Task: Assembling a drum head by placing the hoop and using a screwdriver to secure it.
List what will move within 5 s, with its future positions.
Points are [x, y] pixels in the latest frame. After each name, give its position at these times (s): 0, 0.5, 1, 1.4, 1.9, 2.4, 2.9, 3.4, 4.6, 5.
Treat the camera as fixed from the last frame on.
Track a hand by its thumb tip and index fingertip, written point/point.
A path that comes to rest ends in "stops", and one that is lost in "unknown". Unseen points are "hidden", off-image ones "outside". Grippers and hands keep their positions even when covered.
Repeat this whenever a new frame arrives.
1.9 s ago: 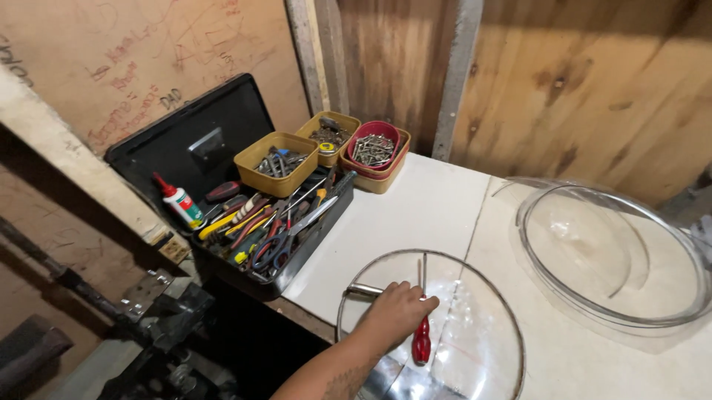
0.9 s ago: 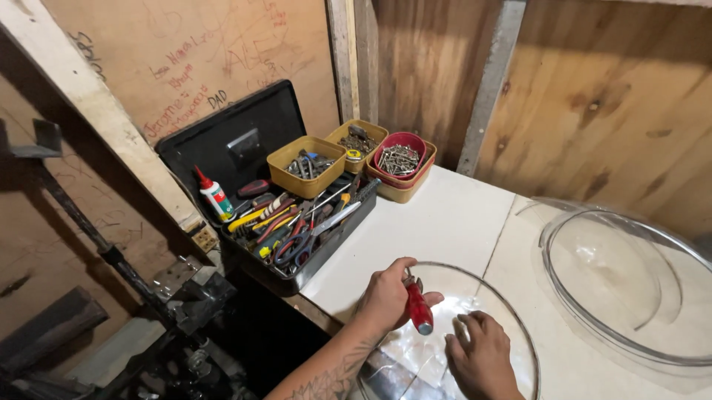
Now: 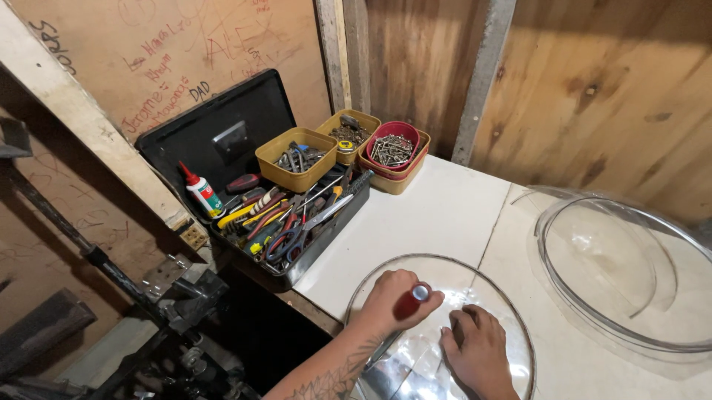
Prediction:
red-handled screwdriver with locking pliers: [409, 300] [392, 279] [381, 279] [369, 278] [390, 287] [397, 293] stops
left hand: [439, 293]/[411, 309] [408, 247]/[410, 262] [379, 240]/[393, 259] [356, 240]/[382, 257] [403, 259]/[408, 282] [408, 270]/[406, 283] [407, 274]/[405, 282] [404, 280]/[406, 283] [404, 293]/[409, 289] [407, 294]/[409, 290]

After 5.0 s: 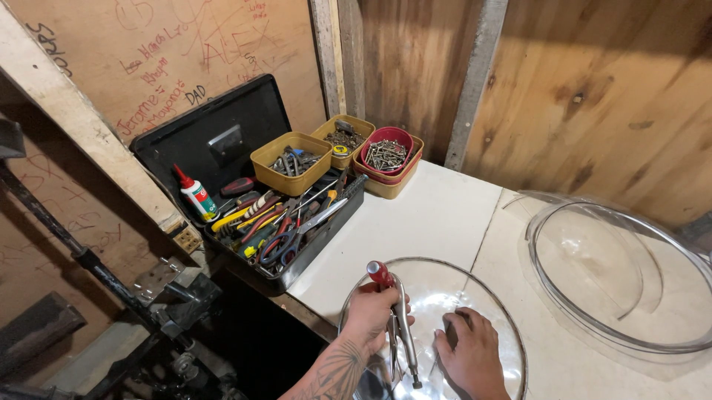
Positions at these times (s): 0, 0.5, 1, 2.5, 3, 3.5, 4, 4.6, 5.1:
red-handled screwdriver with locking pliers: [393, 292] [392, 292] [386, 295] [354, 282] [341, 274] [376, 285] [403, 295] [402, 287] [402, 283]
left hand: [401, 296]/[402, 292] [398, 297]/[401, 292] [405, 283]/[395, 288] [354, 245]/[375, 274] [357, 246]/[358, 271] [386, 287]/[385, 280] [408, 287]/[410, 283] [411, 279]/[408, 279] [410, 276]/[407, 275]
right hand: [439, 334]/[446, 318] [439, 334]/[446, 318] [439, 334]/[445, 318] [440, 333]/[446, 320] [433, 331]/[440, 316] [415, 290]/[427, 266] [417, 290]/[431, 258] [417, 284]/[430, 258] [416, 283]/[431, 257]

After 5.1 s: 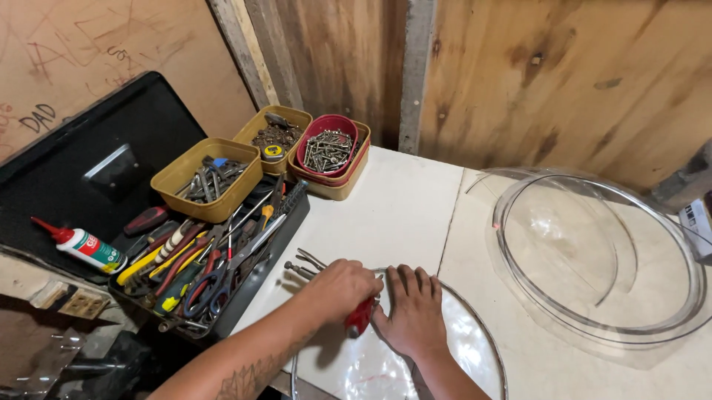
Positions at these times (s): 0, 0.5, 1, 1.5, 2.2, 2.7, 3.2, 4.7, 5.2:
red-handled screwdriver with locking pliers: [360, 308] [379, 336] [383, 338] [374, 334] [363, 325] stops
left hand: [369, 298]/[364, 298] [380, 326]/[381, 316] [386, 314]/[380, 304] [379, 312]/[378, 301] [367, 301]/[368, 297] [367, 301]/[372, 299] [372, 298]/[373, 296] [370, 298]/[378, 291] [370, 300]/[378, 292]

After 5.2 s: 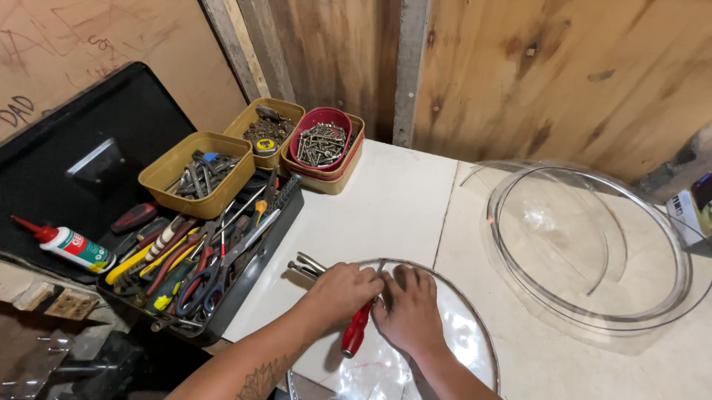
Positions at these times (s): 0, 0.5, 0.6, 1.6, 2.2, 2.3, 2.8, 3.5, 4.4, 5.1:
red-handled screwdriver with locking pliers: [359, 314] [346, 330] [347, 331] [352, 318] [352, 321] [352, 319] [354, 321] [354, 314] [359, 323] [353, 318]
left hand: [366, 294]/[374, 286] [351, 305]/[357, 298] [351, 306]/[356, 298] [356, 298]/[360, 294] [356, 303]/[361, 294] [357, 301]/[361, 294] [360, 296]/[364, 293] [361, 299]/[365, 290] [369, 304]/[363, 294] [360, 295]/[360, 293]
right hand: [380, 300]/[385, 272] [368, 312]/[366, 289] [368, 313]/[366, 289] [369, 315]/[368, 297] [367, 315]/[367, 289] [367, 315]/[367, 291] [369, 314]/[367, 289] [370, 314]/[368, 301] [370, 317]/[368, 286] [371, 313]/[368, 292]

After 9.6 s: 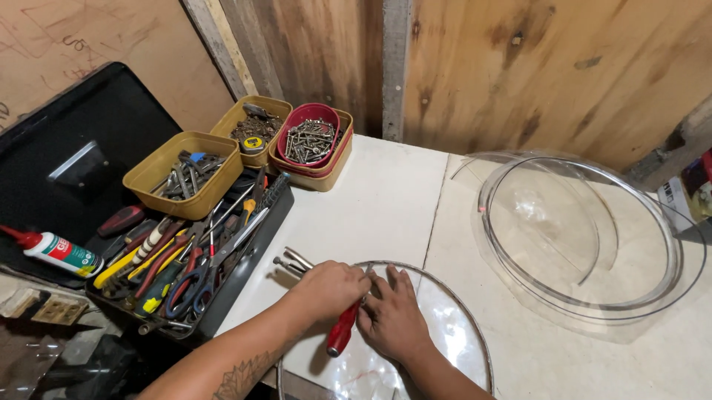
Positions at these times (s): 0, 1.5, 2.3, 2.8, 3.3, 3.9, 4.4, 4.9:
right hand: [361, 310]/[360, 291] [361, 310]/[362, 303] [363, 309]/[363, 302] [366, 314]/[368, 308] [357, 315]/[358, 307] [360, 316]/[361, 312] [357, 315]/[358, 308] [358, 315]/[355, 306]

